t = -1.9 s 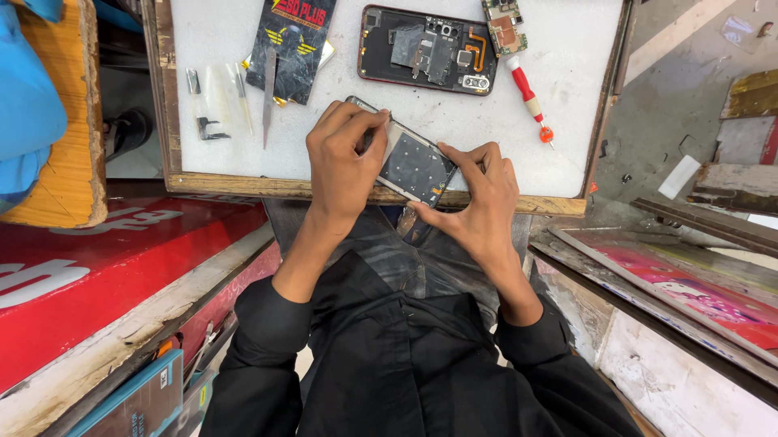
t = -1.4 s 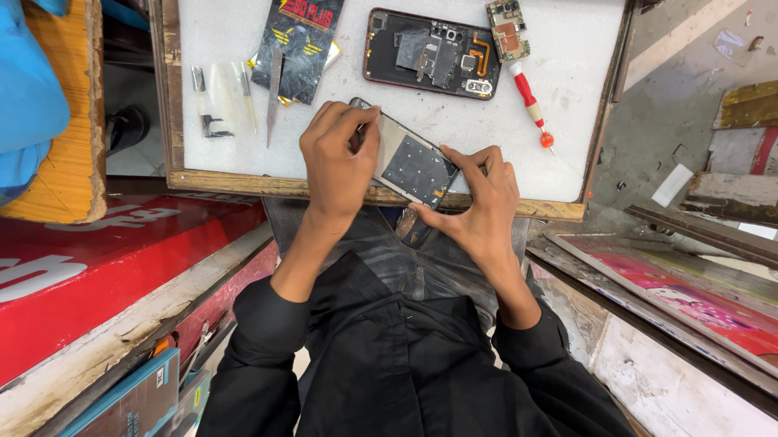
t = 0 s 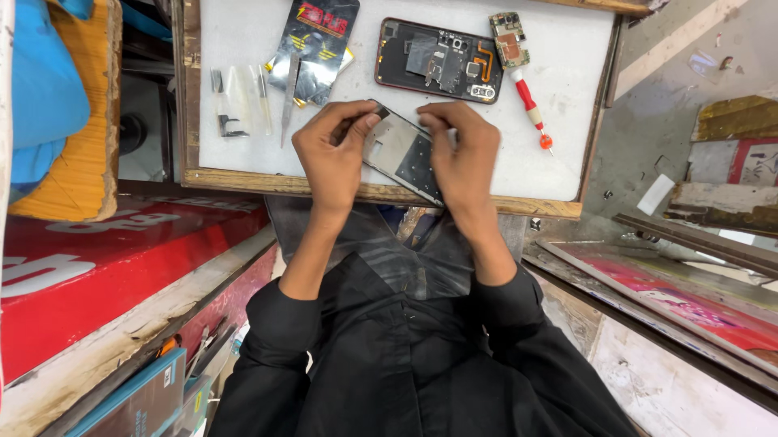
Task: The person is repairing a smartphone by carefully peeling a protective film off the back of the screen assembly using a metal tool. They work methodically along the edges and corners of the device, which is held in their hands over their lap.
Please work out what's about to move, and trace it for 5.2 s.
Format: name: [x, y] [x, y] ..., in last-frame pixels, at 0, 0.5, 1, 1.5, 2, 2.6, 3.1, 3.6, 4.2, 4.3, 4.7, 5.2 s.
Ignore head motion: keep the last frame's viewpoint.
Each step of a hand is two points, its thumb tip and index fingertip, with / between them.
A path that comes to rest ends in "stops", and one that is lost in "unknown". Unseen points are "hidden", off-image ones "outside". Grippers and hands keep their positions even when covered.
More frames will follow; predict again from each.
small metal razor blade: [382, 112] [372, 100] [325, 97] [364, 96] [367, 99] [394, 112] hidden hidden hidden hidden hidden hidden
left hand: [379, 116]/[375, 104] [367, 110]/[365, 96] [324, 108]/[317, 95] [360, 104]/[355, 92] [365, 107]/[359, 95] [388, 121]/[388, 108] [386, 115]/[383, 112] [383, 114]/[383, 104] [373, 105]/[371, 103] [368, 103]/[366, 99] [371, 114]/[375, 98] [375, 118]/[381, 106]
right hand: [429, 119]/[421, 108] [398, 190]/[430, 127] [406, 187]/[446, 138] [408, 135]/[406, 113] [417, 107]/[422, 102] [392, 198]/[434, 135] [384, 197]/[424, 134] [387, 193]/[428, 133] [387, 197]/[425, 138] stops

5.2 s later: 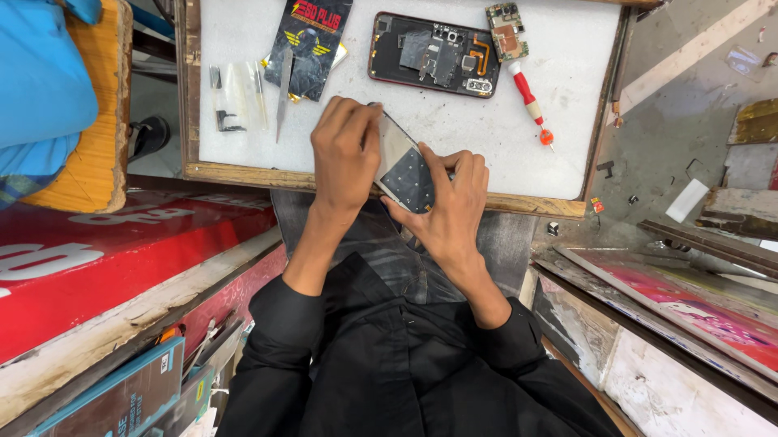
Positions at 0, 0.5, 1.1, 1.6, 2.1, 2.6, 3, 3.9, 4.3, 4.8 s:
phone screen frame with silver and black plate: [396, 160] [397, 161] [392, 157] [394, 154] [394, 155] [393, 158] [394, 156] [380, 158] [375, 155] [368, 158]
small metal razor blade: hidden hidden [367, 95] hidden hidden hidden hidden hidden [341, 104] hidden
left hand: [372, 121]/[377, 110] [380, 132]/[385, 119] [361, 103]/[361, 89] [367, 112]/[366, 98] [368, 112]/[366, 100] [371, 118]/[376, 104] [363, 110]/[365, 97] [332, 112]/[330, 102] [336, 109]/[333, 99] [340, 104]/[335, 93]
right hand: [388, 202]/[424, 144] [390, 202]/[424, 145] [391, 201]/[424, 144] [393, 199]/[425, 142] [393, 200]/[425, 142] [389, 204]/[421, 142] [392, 201]/[425, 144] [361, 107]/[352, 97] [387, 84]/[384, 86] [369, 203]/[406, 141]

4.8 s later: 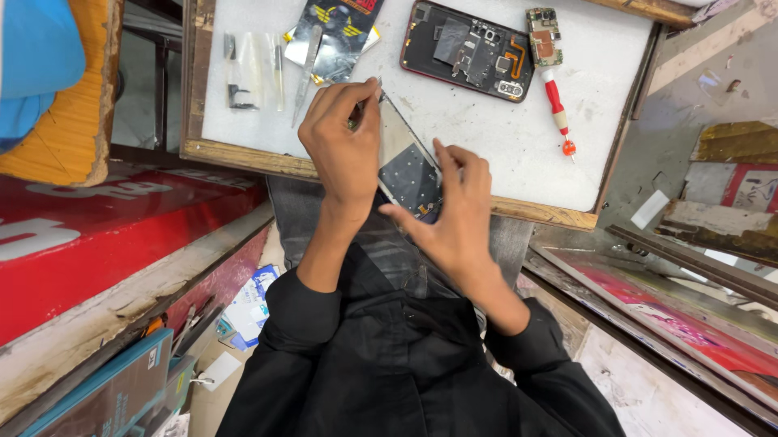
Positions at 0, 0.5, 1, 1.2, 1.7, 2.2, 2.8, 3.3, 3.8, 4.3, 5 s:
left hand: [374, 94]/[372, 82] [379, 93]/[377, 85] [376, 91]/[373, 83] [378, 93]/[375, 84] [377, 88]/[375, 87] [375, 91]/[373, 92] [376, 93]/[375, 87] [382, 101]/[384, 94] [377, 96]/[376, 90] [378, 102]/[384, 89] [373, 101]/[373, 88]
right hand: [392, 201]/[439, 140] [389, 201]/[434, 144] [387, 200]/[433, 147] [386, 201]/[434, 148] [386, 200]/[433, 150] [385, 201]/[433, 152] [385, 202]/[434, 151] [383, 205]/[431, 149] [386, 204]/[434, 152] [388, 210]/[433, 150] [418, 211]/[468, 163]

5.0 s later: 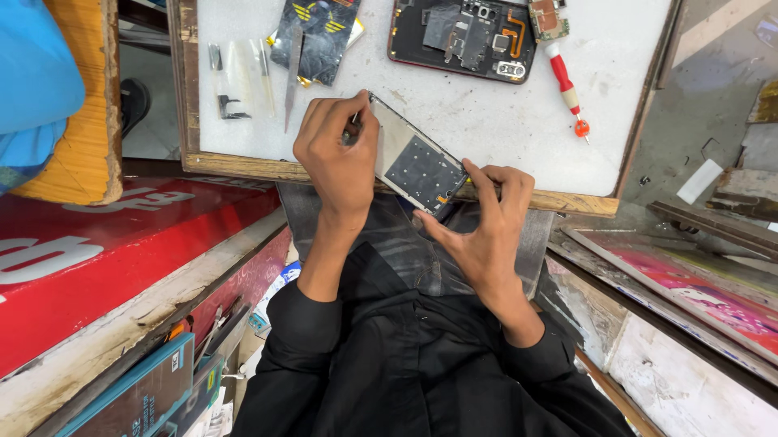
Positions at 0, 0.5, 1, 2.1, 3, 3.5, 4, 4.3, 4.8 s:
left hand: [365, 107]/[363, 94] [366, 105]/[364, 93] [377, 118]/[380, 108] [379, 118]/[382, 107] [401, 134]/[406, 125] [425, 158]/[430, 143] [447, 171]/[453, 160] [450, 167]/[453, 157] [454, 169]/[459, 158]
right hand: [421, 214]/[469, 162] [422, 214]/[468, 163] [422, 214]/[467, 162] [425, 215]/[469, 163] [424, 216]/[468, 166] [427, 217]/[469, 165] [431, 220]/[469, 164] [437, 225]/[471, 163] [441, 225]/[473, 162]

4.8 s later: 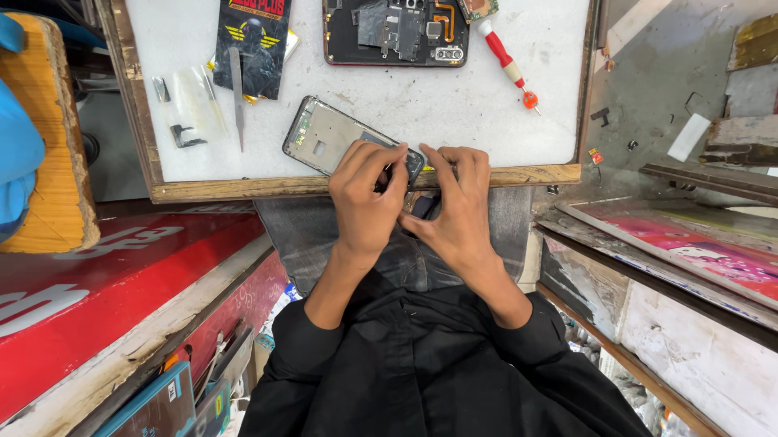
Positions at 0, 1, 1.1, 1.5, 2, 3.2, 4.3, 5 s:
left hand: [404, 158]/[405, 147] [416, 163]/[419, 153] [415, 165]/[418, 155] [408, 175]/[417, 162] [410, 168]/[417, 155] [392, 174]/[414, 164] [396, 170]/[415, 161] [406, 167]/[423, 154]

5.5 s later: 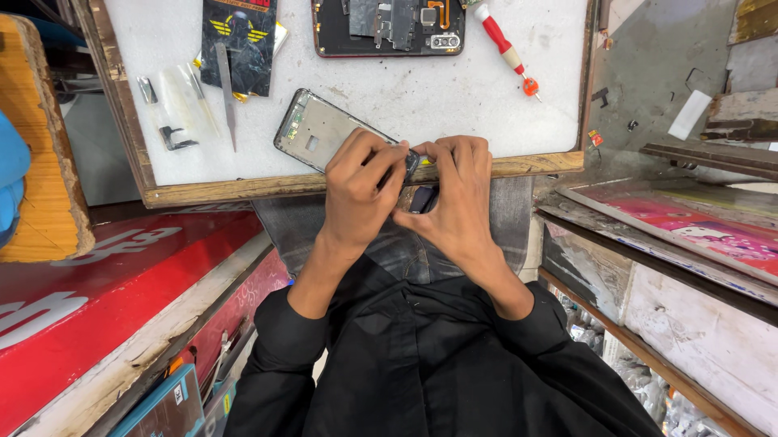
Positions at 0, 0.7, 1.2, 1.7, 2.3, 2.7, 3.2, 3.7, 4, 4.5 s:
left hand: [405, 155]/[404, 147] [409, 157]/[412, 148] [397, 147]/[396, 142] [399, 148]/[400, 139] [390, 148]/[390, 141] [396, 153]/[399, 141] [393, 152]/[395, 141] [388, 145]/[388, 139] [396, 152]/[398, 141] [391, 155]/[394, 142]
right hand: [401, 210]/[422, 150] [402, 208]/[423, 149] [401, 204]/[420, 150] [388, 211]/[404, 168] stops

